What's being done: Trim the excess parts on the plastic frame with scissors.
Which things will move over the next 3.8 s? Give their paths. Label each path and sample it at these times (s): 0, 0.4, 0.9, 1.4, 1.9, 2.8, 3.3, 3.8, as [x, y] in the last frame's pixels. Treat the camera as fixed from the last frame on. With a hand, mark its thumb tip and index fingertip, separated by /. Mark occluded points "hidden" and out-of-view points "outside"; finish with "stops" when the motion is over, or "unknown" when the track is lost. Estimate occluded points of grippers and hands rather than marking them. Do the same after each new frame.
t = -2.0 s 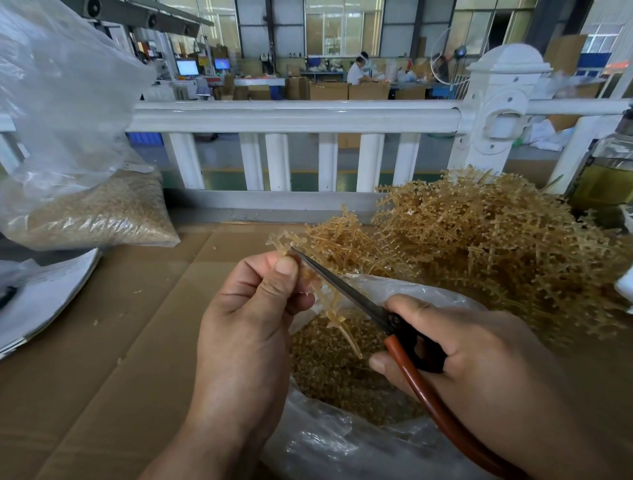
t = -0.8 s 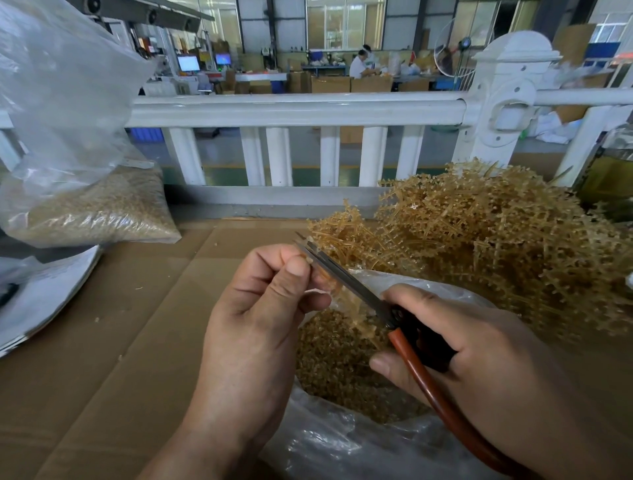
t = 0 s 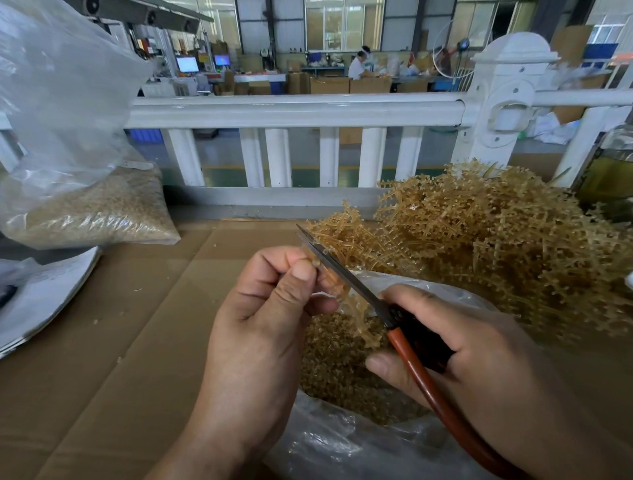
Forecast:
red-handled scissors: [405, 334] [408, 333] [407, 332] [405, 334] [405, 335] [406, 336] [454, 289] [462, 283]
translucent amber plastic frame: [348, 298] [352, 297] [352, 299] [347, 299] [350, 303] [345, 304] [355, 315] [357, 306]
left hand: [308, 269]/[321, 275] [310, 272]/[325, 278] [306, 269]/[322, 277] [302, 263]/[313, 273] [308, 267]/[316, 279] [304, 266]/[315, 279] [308, 276]/[315, 286] [297, 271]/[307, 277]
right hand: [368, 380]/[365, 302] [377, 374]/[368, 305] [373, 370]/[365, 310] [377, 371]/[370, 300] [371, 365]/[366, 298] [370, 375]/[367, 313] [423, 312]/[403, 262] [415, 309]/[411, 259]

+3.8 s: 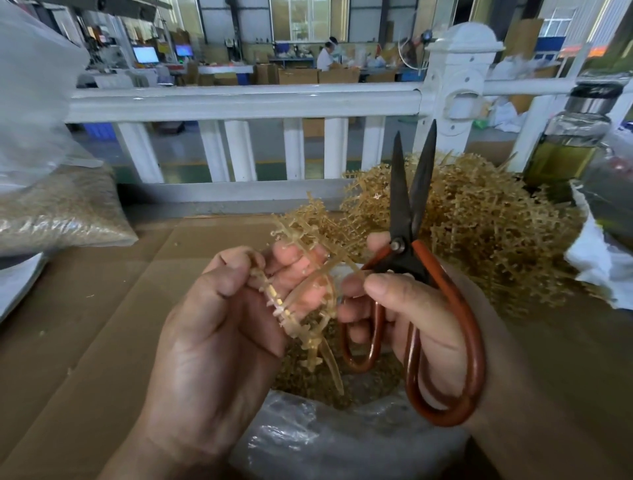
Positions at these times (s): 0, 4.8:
red-handled scissors: [408, 265] [373, 322]
translucent amber plastic frame: [309, 295] [265, 255]
left hand: [246, 264]/[256, 269] [271, 263]/[270, 254]
right hand: [363, 294]/[362, 245] [338, 377]/[328, 287]

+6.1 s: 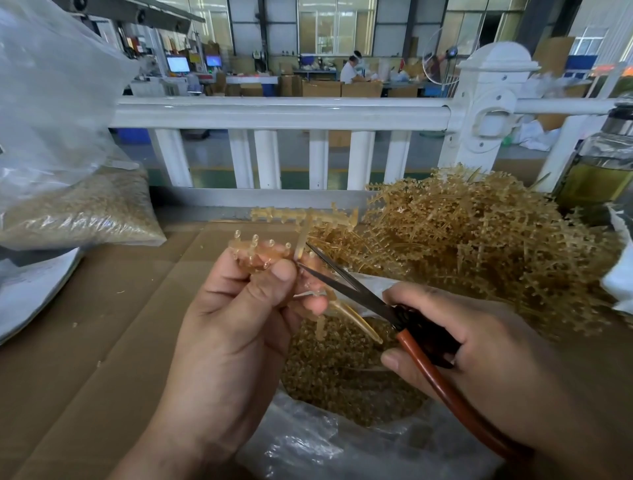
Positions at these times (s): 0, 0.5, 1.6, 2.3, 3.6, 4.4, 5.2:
translucent amber plastic frame: [302, 262] [303, 264] [301, 263] [298, 264] [298, 272] [303, 280] [303, 279]
left hand: [308, 272]/[295, 265] [302, 278]/[294, 269] [294, 275]/[295, 265] [289, 275]/[290, 267] [296, 269]/[294, 264] [295, 274]/[299, 282] [294, 272]/[304, 278]
right hand: [387, 371]/[373, 308] [381, 377]/[372, 303] [401, 365]/[379, 298] [399, 363]/[386, 306] [389, 366]/[379, 291] [385, 362]/[375, 296] [394, 369]/[370, 296]

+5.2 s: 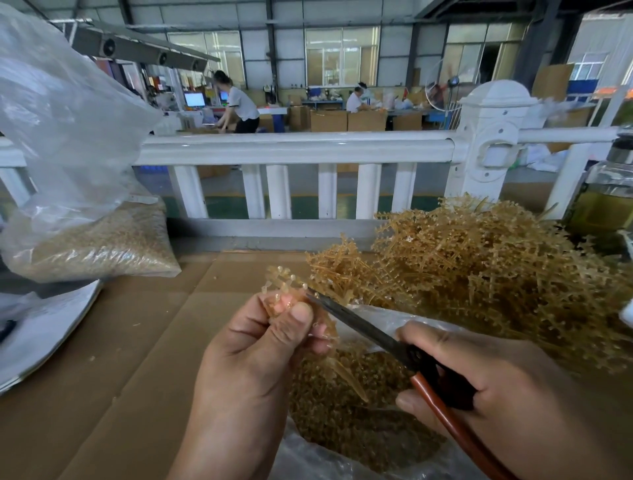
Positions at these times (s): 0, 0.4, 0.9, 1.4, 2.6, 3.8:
left hand: [308, 313]/[317, 317] [313, 314]/[312, 322] [305, 311]/[311, 321] [316, 313]/[312, 322] [312, 311]/[312, 321] [289, 303]/[290, 310]
right hand: [408, 415]/[382, 336] [400, 415]/[381, 351] [398, 413]/[390, 333] [400, 413]/[386, 345] [398, 401]/[390, 332] [396, 418]/[377, 340]

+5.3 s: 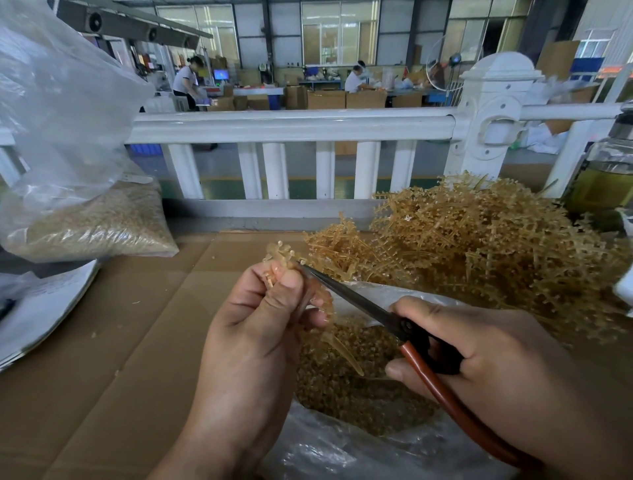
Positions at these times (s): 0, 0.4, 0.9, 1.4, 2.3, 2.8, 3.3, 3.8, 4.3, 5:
translucent amber plastic frame: [315, 296] [317, 297] [327, 304] [328, 303] [324, 316] [332, 317] [330, 320] [332, 322] [334, 320] [331, 309]
left hand: [296, 276]/[304, 291] [296, 276]/[304, 291] [307, 286]/[311, 298] [308, 283]/[314, 301] [291, 278]/[296, 295] [298, 282]/[307, 297] [300, 281]/[309, 299] [303, 282]/[310, 298] [302, 280]/[310, 294] [298, 277]/[305, 287]
right hand: [386, 375]/[382, 321] [385, 379]/[380, 317] [380, 385]/[370, 310] [384, 388]/[369, 322] [379, 391]/[365, 323] [381, 391]/[370, 311] [378, 387]/[369, 319] [380, 390]/[366, 316] [379, 383]/[366, 314] [381, 395]/[365, 321]

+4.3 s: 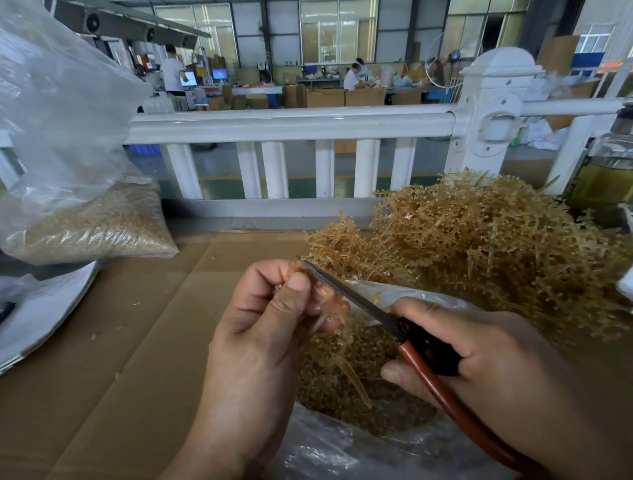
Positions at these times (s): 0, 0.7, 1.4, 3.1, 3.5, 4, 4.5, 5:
red-handled scissors: [415, 344] [416, 346] [450, 297] [480, 285] [472, 288] [429, 320] [478, 288] [493, 281]
translucent amber plastic frame: [334, 322] [332, 310] [364, 323] [362, 302] [354, 310] [326, 281] [351, 285] [382, 324]
left hand: [302, 281]/[310, 296] [298, 279]/[305, 289] [323, 291]/[331, 296] [312, 270]/[331, 277] [307, 282]/[324, 290] [289, 270]/[295, 249] [344, 324]/[341, 298] [345, 288]/[401, 304]
right hand: [381, 386]/[367, 315] [383, 397]/[366, 323] [431, 306]/[408, 269] [435, 303]/[435, 254] [431, 299]/[430, 253] [376, 356]/[386, 280] [426, 309]/[440, 256] [441, 299]/[460, 253]

